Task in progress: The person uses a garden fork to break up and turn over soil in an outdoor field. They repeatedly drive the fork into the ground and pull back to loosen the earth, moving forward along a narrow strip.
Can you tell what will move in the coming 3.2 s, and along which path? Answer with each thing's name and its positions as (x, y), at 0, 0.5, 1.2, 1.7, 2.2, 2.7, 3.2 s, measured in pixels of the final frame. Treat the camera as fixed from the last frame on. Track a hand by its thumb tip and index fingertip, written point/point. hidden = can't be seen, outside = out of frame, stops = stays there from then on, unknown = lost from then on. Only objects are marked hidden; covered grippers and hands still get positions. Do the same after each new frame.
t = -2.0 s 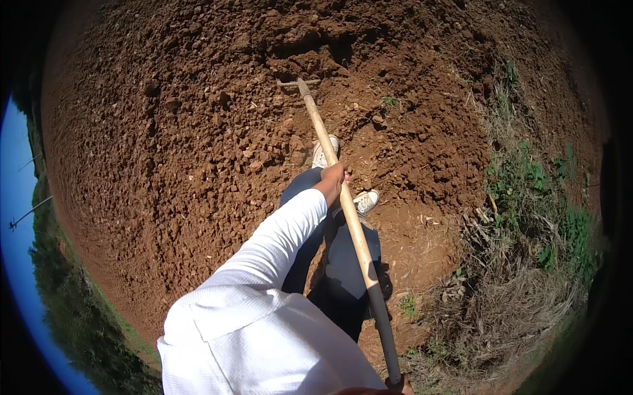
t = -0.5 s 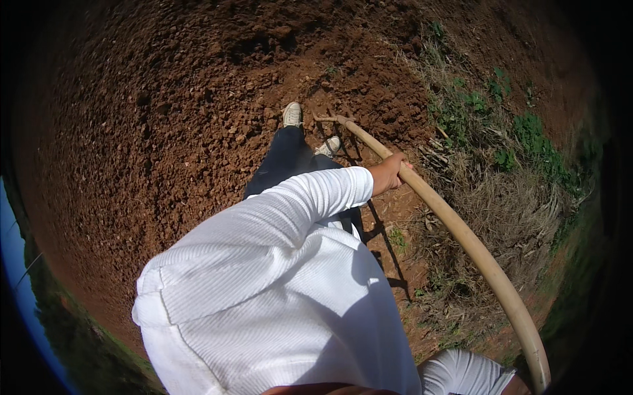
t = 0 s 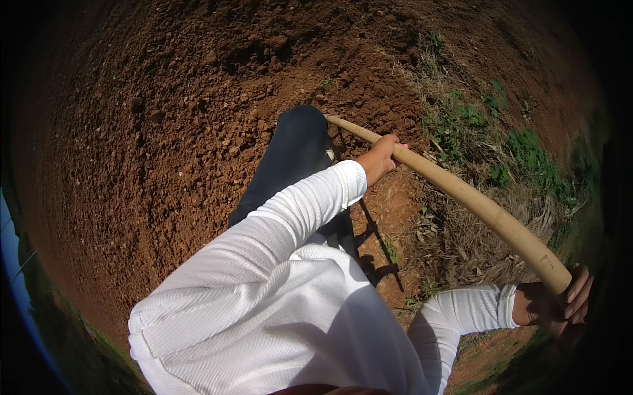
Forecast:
garden fork with long wooden handle: (397, 152) (403, 108) (375, 175) (391, 115) (379, 186) (375, 170) (371, 190)
left hand: (395, 138)/(396, 142) (391, 113)/(395, 116) (374, 179)/(374, 182) (380, 119)/(380, 126) (372, 175)/(365, 176) (383, 166)/(377, 172) (373, 180)/(370, 181)

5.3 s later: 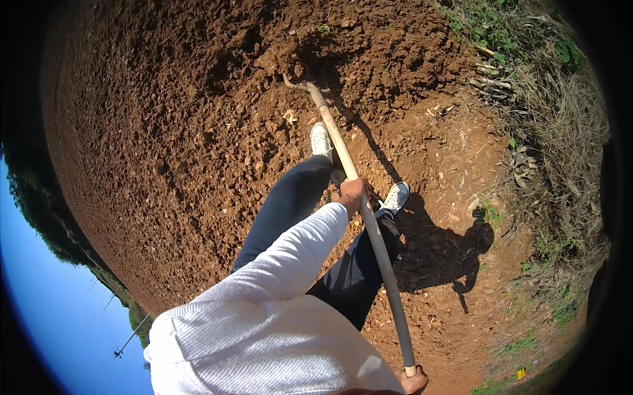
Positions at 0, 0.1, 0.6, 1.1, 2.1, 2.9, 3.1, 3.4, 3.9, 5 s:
garden fork with long wooden handle: (356, 185) (355, 184) (330, 195) (247, 147) (371, 167) (382, 177) (383, 177) (382, 171) (356, 158) (363, 183)
left hand: (368, 180)/(365, 183) (367, 181)/(364, 184) (337, 185)/(335, 189) (209, 91)/(208, 96) (391, 156)/(388, 161) (337, 178)/(335, 181) (352, 175)/(348, 179) (381, 173)/(376, 181) (366, 150)/(363, 154) (375, 182)/(369, 182)
right hand: (423, 366)/(418, 368) (420, 368)/(414, 370) (435, 369)/(442, 367) (362, 253)/(376, 249) (413, 355)/(438, 351) (422, 277)/(429, 275) (420, 280)/(428, 278) (435, 330)/(442, 329) (409, 332)/(413, 335) (430, 367)/(426, 368)

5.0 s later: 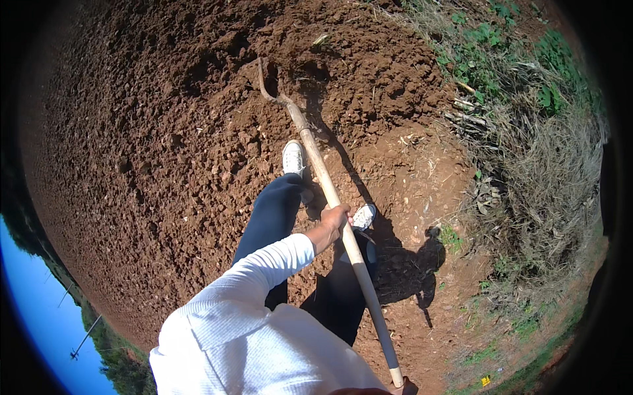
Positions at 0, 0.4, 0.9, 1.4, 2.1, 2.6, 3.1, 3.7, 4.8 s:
garden fork with long wooden handle: (335, 205) (213, 166) (374, 230) (364, 240) (332, 200) (339, 209) (335, 174) (330, 121) (336, 162)
left hand: (350, 206)/(344, 206) (149, 85)/(150, 94) (382, 226)/(380, 231) (376, 233)/(375, 240) (345, 200)/(343, 202) (350, 216)/(348, 219) (343, 178)/(339, 183) (345, 116)/(344, 119) (345, 148)/(340, 154)
right hand: (399, 378)/(396, 379) (345, 259)/(355, 255) (378, 377)/(388, 377) outside (367, 376)/(373, 377) (362, 377)/(367, 378) (357, 355)/(360, 353) (370, 374)/(373, 370) (357, 343)/(366, 343)

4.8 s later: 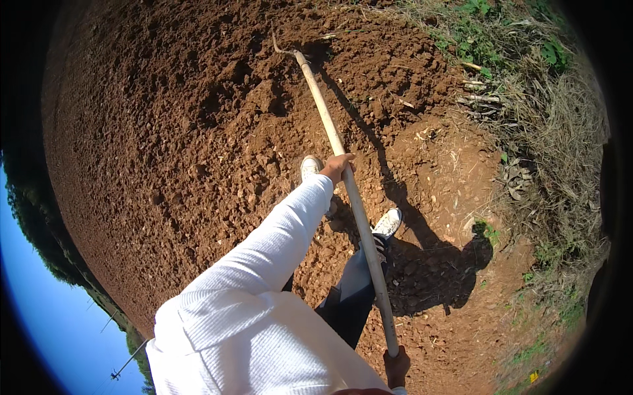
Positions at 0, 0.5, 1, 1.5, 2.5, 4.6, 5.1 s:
garden fork with long wooden handle: (345, 170) (348, 205) (306, 225) (231, 194) (308, 199) (125, 239) (198, 227)
left hand: (354, 155)/(351, 161) (358, 196)/(357, 201) (317, 219)/(315, 224) (227, 160)/(230, 164) (327, 191)/(324, 196) (199, 154)/(211, 151) (277, 154)/(289, 155)
right hand: (385, 353)/(394, 353) (415, 365)/(421, 365) (416, 380)/(422, 377) (375, 350)/(387, 339) outside unknown

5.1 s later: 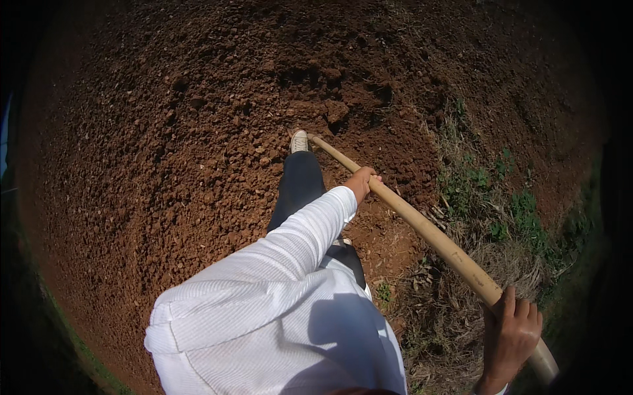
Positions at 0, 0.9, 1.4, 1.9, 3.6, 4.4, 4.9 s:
garden fork with long wooden handle: (373, 183) (344, 237) (333, 233) (341, 237) (354, 225) (389, 239) (376, 263)
left hand: (374, 172)/(372, 176) (353, 241)/(351, 243) (339, 229)/(338, 231) (345, 231)/(343, 233) (360, 186)/(360, 189) (381, 213)/(379, 216) (361, 238)/(360, 241)
right hand: (493, 313)/(515, 290) (376, 349)/(384, 349) (362, 348)/(367, 349) (386, 350)/(394, 350) unknown

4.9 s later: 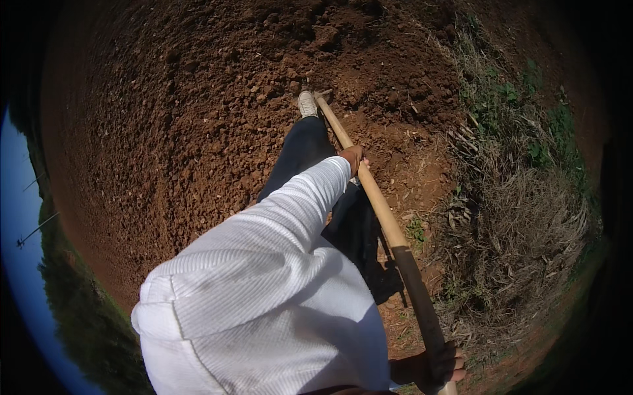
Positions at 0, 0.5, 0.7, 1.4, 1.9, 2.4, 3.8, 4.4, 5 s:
garden fork with long wooden handle: (359, 166) (367, 194) (361, 184) (350, 166) (333, 161) (266, 113) (431, 191) (438, 159) (366, 221)
left hand: (361, 152)/(362, 156) (375, 193)/(374, 198) (363, 182)/(357, 193) (360, 161)/(358, 168) (338, 153)/(337, 156) (253, 77)/(251, 80) (436, 164)/(436, 170) (439, 148)/(439, 153) (378, 233)/(376, 236)
right hand: (401, 372)/(415, 366) (404, 289)/(415, 278) (396, 281)/(404, 273) (408, 344)/(416, 346) (399, 314)/(404, 314) (352, 227)/(361, 226) (532, 348)/(551, 346) (543, 268)/(560, 264) (361, 354)/(369, 355)

